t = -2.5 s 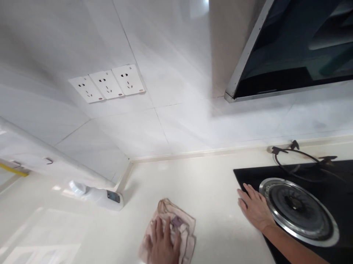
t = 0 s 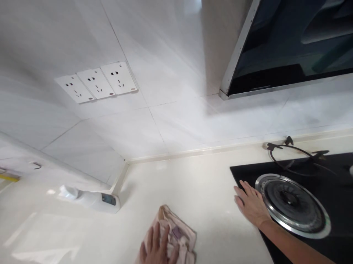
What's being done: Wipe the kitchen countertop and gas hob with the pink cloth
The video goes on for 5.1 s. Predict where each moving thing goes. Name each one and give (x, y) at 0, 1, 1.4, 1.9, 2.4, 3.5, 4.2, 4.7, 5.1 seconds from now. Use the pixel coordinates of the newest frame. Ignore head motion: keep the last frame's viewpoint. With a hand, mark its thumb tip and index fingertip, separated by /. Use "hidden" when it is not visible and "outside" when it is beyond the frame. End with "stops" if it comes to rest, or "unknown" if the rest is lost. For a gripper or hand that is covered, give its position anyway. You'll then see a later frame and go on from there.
pink cloth: (168, 238) (192, 230) (187, 190) (212, 187) (168, 180) (182, 191) (194, 224) (179, 227) (193, 191)
left hand: (170, 245)/(167, 227) (196, 239)/(193, 221) (192, 187)/(186, 177) (219, 188)/(214, 176) (172, 176)/(167, 170) (187, 189)/(181, 180) (199, 232)/(197, 214) (180, 227)/(177, 211) (198, 189)/(192, 179)

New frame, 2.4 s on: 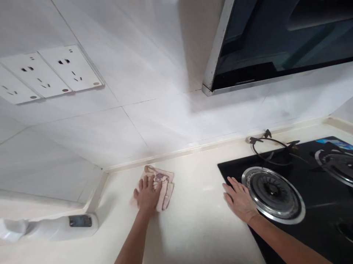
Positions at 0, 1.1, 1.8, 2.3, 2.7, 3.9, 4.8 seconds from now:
pink cloth: (154, 187) (170, 197) (185, 231) (170, 238) (182, 195) (177, 237) (183, 187)
left hand: (159, 183)/(153, 176) (176, 194)/(169, 185) (191, 239)/(188, 221) (171, 238)/(166, 221) (188, 192)/(180, 182) (180, 248)/(176, 229) (188, 186)/(183, 176)

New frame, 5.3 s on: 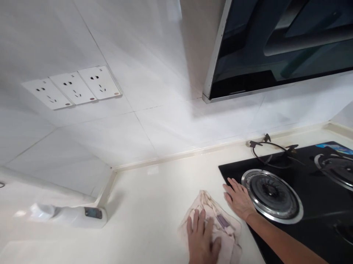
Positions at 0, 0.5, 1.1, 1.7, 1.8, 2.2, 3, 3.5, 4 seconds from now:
pink cloth: (211, 226) (210, 230) (208, 234) (231, 229) (234, 221) (224, 187) (183, 188) (189, 176) (214, 188)
left hand: (216, 238)/(213, 219) (173, 247)/(172, 230) (176, 248)/(173, 230) stops
right hand: (227, 193)/(223, 186) (227, 193)/(223, 186) (218, 214)/(212, 205) (246, 247)/(233, 239) (247, 236)/(236, 227) (224, 192)/(218, 185) (173, 205)/(173, 191) (182, 185)/(182, 177) (209, 199)/(208, 190)

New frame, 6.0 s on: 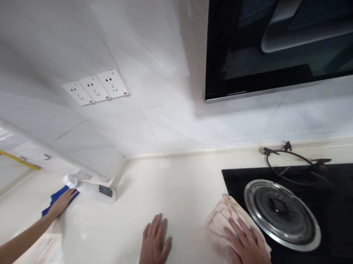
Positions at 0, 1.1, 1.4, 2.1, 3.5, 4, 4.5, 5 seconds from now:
pink cloth: (234, 229) (187, 218) (199, 225) (214, 188) (224, 184) (229, 198) (255, 251) (233, 199)
right hand: (232, 239)/(223, 223) (181, 243)/(174, 221) (196, 253)/(185, 229) (207, 202)/(207, 193) (216, 185)/(215, 177) (221, 203)/(219, 193) outside/(240, 243) (225, 199)/(225, 187)

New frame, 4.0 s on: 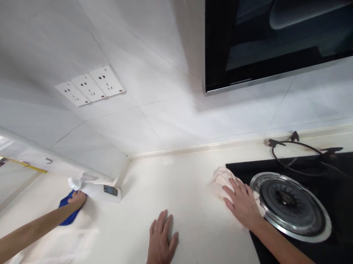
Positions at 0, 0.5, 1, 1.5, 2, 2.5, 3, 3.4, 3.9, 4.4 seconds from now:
pink cloth: (234, 192) (263, 243) (238, 193) (218, 182) (211, 227) (204, 180) (191, 219) (197, 192) (215, 171) (198, 222)
right hand: (226, 197)/(224, 188) (258, 257)/(247, 236) (230, 193)/(230, 182) (207, 189)/(208, 176) (213, 248)/(201, 229) (196, 187)/(197, 175) (186, 241)/(180, 219) (190, 202)/(188, 190) (206, 176)/(207, 167) (195, 244)/(186, 222)

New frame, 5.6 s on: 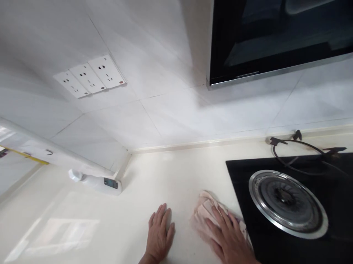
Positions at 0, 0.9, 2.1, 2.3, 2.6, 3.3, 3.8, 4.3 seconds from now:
pink cloth: (218, 221) (215, 176) (204, 173) (193, 191) (198, 188) (220, 190) (223, 220) (204, 170)
right hand: (213, 237)/(205, 219) (209, 187)/(211, 178) (196, 180)/(198, 170) (186, 203)/(185, 189) (197, 194)/(191, 186) (218, 197)/(214, 188) (226, 235)/(214, 222) (196, 178)/(197, 167)

